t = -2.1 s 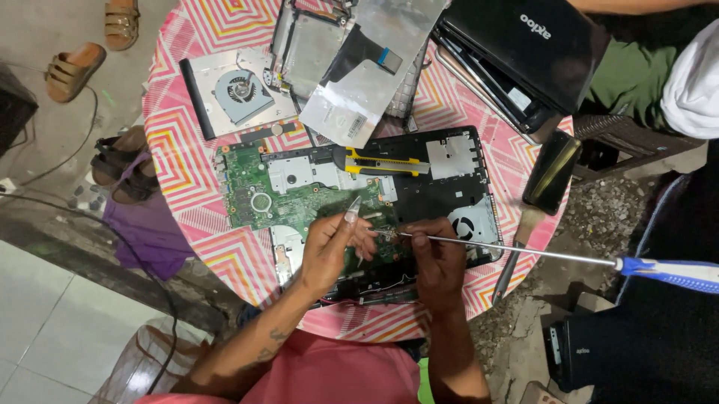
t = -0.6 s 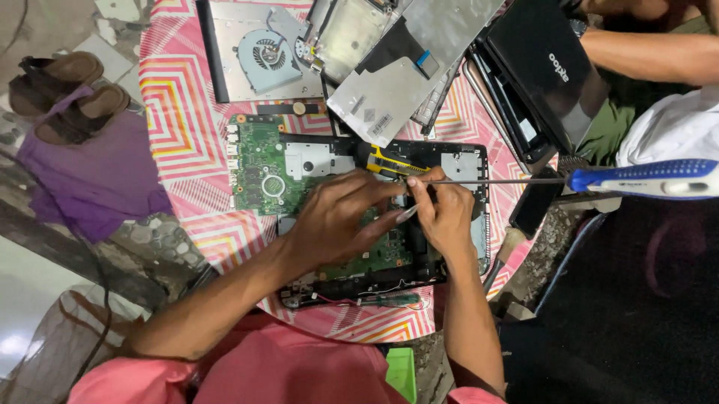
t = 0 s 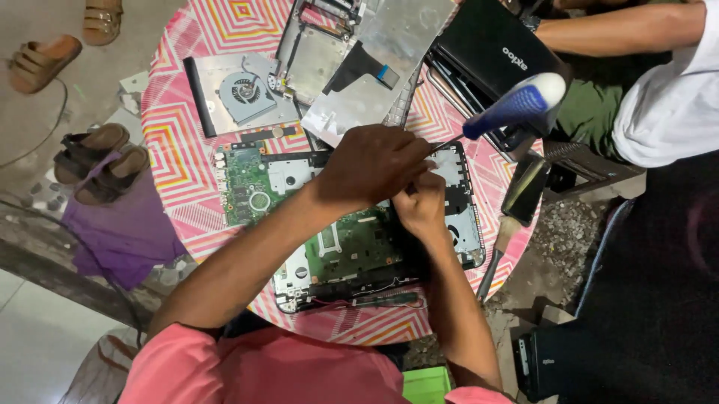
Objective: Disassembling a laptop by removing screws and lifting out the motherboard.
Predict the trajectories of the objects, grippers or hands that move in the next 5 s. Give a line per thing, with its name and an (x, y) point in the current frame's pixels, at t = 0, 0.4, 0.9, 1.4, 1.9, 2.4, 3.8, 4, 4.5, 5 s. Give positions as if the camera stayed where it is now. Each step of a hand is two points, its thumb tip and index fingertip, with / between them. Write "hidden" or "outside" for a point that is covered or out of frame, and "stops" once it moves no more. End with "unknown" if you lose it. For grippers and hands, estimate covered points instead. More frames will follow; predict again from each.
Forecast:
long screwdriver with blue and white handle: (477, 127) (467, 119) (487, 138) (464, 115) (478, 139) (481, 131) (457, 241) (453, 239) (441, 237) (492, 260)
small metal bracket: hidden hidden hidden (378, 197) (378, 197) (378, 197) (459, 196) (456, 196) (481, 199) (512, 204)
left hand: (429, 166)/(419, 158) (417, 162)/(414, 156) (400, 187)/(402, 171) (349, 266)/(348, 236) (348, 259)/(344, 233) (348, 258)/(348, 231) (313, 204)/(303, 162) (312, 206)/(303, 169) (331, 197)/(309, 155) (332, 196)/(309, 166)
right hand: (401, 177)/(411, 200) (416, 172)/(419, 171) (539, 112)/(570, 83) (551, 87)/(557, 60) (554, 108)/(570, 94) (569, 110)/(581, 106) (446, 245)/(451, 231) (445, 245)/(446, 236) (429, 251)/(428, 238) (485, 258)/(479, 244)

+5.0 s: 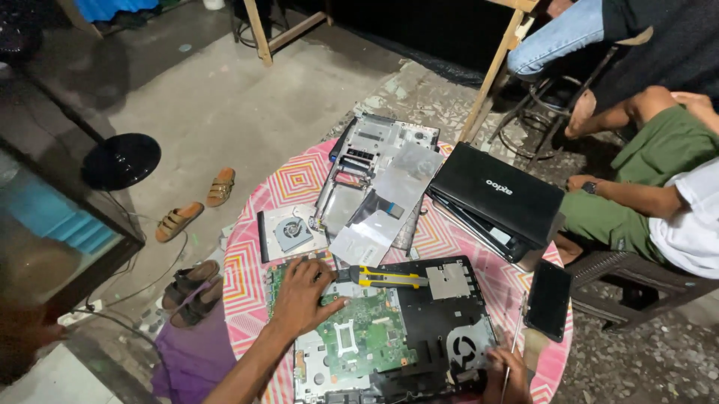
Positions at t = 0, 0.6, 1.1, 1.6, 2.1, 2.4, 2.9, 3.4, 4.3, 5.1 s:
long screwdriver with blue and white handle: (508, 368) (595, 384) (536, 303) outside (517, 398) (501, 373) (495, 368) (483, 373) (456, 363) (456, 363)
green laptop motherboard: (339, 314) (339, 314) (339, 314) (339, 314) (339, 314) (339, 314) (339, 314) (339, 314) (312, 331) (314, 350)
small metal bracket: (524, 309) hidden hidden hidden hidden hidden (491, 313) stops
left hand: (346, 301)/(331, 278) (347, 308)/(332, 293) (350, 315)/(341, 292) (342, 320)/(334, 293) (350, 315)/(336, 292) (354, 312)/(335, 293) (348, 317)/(333, 297) (340, 315)/(327, 298) (269, 324)/(267, 317) (256, 321)/(250, 335)
right hand: (498, 364)/(494, 351) (565, 331)/(556, 325) (499, 267)/(491, 259) (532, 383)/(530, 375) (509, 393)/(507, 373) (517, 388)/(508, 368) (512, 395)/(508, 373) (506, 378)/(498, 360) (495, 374)/(496, 360) (393, 386)/(401, 349)

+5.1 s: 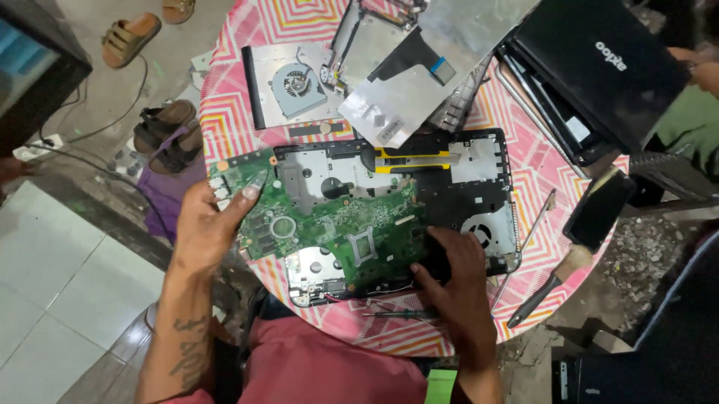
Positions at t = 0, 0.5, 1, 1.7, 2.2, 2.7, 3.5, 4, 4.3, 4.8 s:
long screwdriver with blue and white handle: (519, 252) (519, 252) (519, 252) (513, 268) (539, 312) (555, 394) (589, 354) (611, 376) (609, 366) (705, 403)
green laptop motherboard: (326, 219) (389, 215) (386, 225) (383, 224) stops
silver-backed laptop keyboard with ribbon cable: (421, 62) (421, 62) (421, 62) (421, 62) (421, 62) (421, 62) (421, 62) (421, 62) (421, 62) (476, 69)
small metal bracket: (550, 201) (550, 201) (550, 201) (550, 201) (569, 198) (439, 323) (485, 292) (487, 297) (490, 293) (554, 291)
left hand: (256, 184)/(249, 200) (308, 248)/(314, 177) (317, 267)/(299, 233) (317, 258)/(296, 232) (295, 251)/(293, 229) (263, 249)/(284, 236) (289, 249)/(282, 237) (290, 244)/(280, 233) (283, 227)/(275, 223) (390, 129)/(360, 78)
right hand: (416, 266)/(431, 230) (488, 262)/(489, 238) (480, 268)/(483, 253) (480, 310)/(497, 311) (541, 379)/(528, 359) outside outside (702, 388)/outside (695, 385)/(681, 402) outside

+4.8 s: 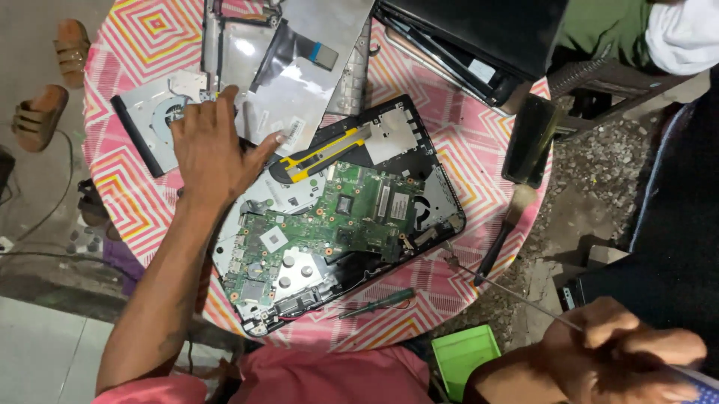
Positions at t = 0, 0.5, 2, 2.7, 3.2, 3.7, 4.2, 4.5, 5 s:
long screwdriver with blue and white handle: (595, 334) (621, 344) (586, 316) (595, 305) (593, 294) (609, 287) (608, 279) (590, 251) (570, 202)
green laptop motherboard: (312, 227) (312, 227) (312, 227) (312, 227) (324, 230) (324, 242) (302, 230) (284, 216) (276, 186)
yellow and black utility knife: (320, 154) (320, 154) (332, 164) (294, 62) stops
silver-backed laptop keyboard with ribbon cable: (303, 62) (292, 34) (251, 27) stops
small metal bracket: (452, 259) (463, 263) (432, 250) (441, 247) (455, 233) (464, 237) (467, 238) hidden hidden
left hand: (281, 137)/(232, 96) (205, 54)/(203, 100) (330, 185)/(299, 150) (299, 82)/(257, 62) (342, 266)/(321, 211) (342, 281)/(330, 218) (327, 265)/(299, 198) (245, 301)/(279, 214) (206, 215)/(293, 236)
right hand: (685, 389)/(636, 366) (678, 335)/outside (658, 320)/(600, 349) (676, 325)/(628, 334) (618, 290)/(607, 286) (582, 257)/(565, 259) (568, 253)/(550, 253) (517, 241)/(485, 233) (490, 226)/(461, 231)

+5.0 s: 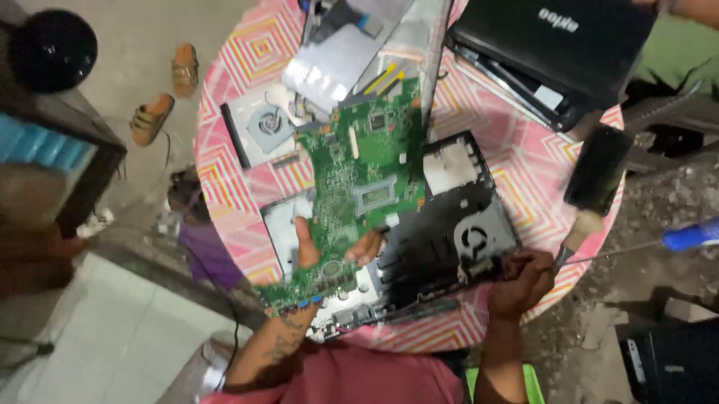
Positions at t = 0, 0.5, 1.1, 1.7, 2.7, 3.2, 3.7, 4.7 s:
long screwdriver with blue and white handle: (640, 246) (640, 240) (610, 247) (678, 230) (522, 241) (530, 244) stops
green laptop motherboard: (343, 196) (334, 189) (346, 192) (320, 201) (136, 236) (177, 220) (255, 206) (274, 196)
black-handled brush: (571, 245) (571, 245) (571, 245) (571, 245) (571, 245) (571, 245) (547, 252) (545, 249)
left hand: (283, 216)/(355, 244) (283, 215)/(330, 244) (298, 205)/(364, 210) (277, 209)/(347, 214) (205, 161)/(214, 144) (152, 276)/(245, 258) (195, 241)/(269, 257) (212, 228)/(282, 253)
right hand: (546, 260)/(514, 260) (548, 259)/(515, 255) (554, 274)/(519, 259) (576, 290)/(558, 267) (508, 302)/(517, 287) (538, 293)/(558, 280) (546, 294)/(550, 277) (550, 279)/(554, 272)

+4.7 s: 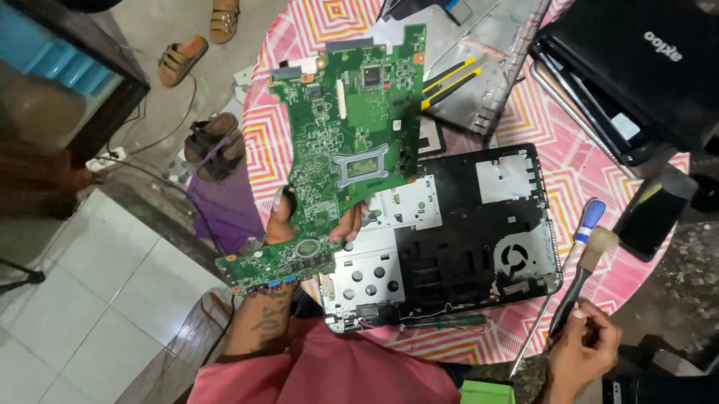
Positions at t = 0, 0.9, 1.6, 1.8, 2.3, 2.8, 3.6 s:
green laptop motherboard: (331, 174) (409, 239) (411, 241) (408, 247) stops
silver-backed laptop keyboard with ribbon cable: (421, 22) (421, 22) (421, 22) (421, 22) (421, 22) (421, 22) outside
gray laptop cooling fan: (330, 98) (330, 98) (330, 98) (330, 98) (330, 98) (321, 94) (324, 114)
black-handled brush: (581, 281) (585, 280) (579, 255) (579, 255) hidden hidden hidden
left hand: (278, 198)/(336, 236) (420, 303)/(431, 217) (328, 202)/(303, 180) (329, 194)/(298, 169) (313, 192)/(297, 191) (310, 190)/(295, 184) (307, 191)/(291, 182)
right hand: (579, 311)/(585, 305) (573, 322)/(576, 320) (478, 231)/(490, 212) (501, 192)/(517, 167) (504, 148)/(520, 135) (325, 116)/(314, 73) (357, 46)/(362, 39)

